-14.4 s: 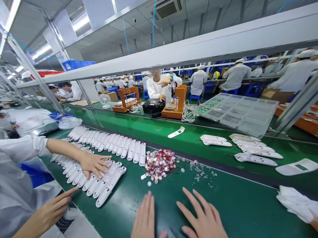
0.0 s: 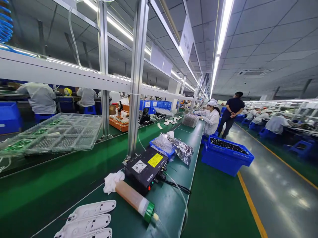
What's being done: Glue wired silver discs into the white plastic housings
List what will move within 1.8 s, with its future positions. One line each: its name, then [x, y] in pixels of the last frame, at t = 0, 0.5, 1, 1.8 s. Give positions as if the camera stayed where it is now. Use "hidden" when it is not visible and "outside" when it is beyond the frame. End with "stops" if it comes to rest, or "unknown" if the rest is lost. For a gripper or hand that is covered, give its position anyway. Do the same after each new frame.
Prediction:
glue syringe with green cap: [134, 198] [137, 201] [138, 186] [139, 174]

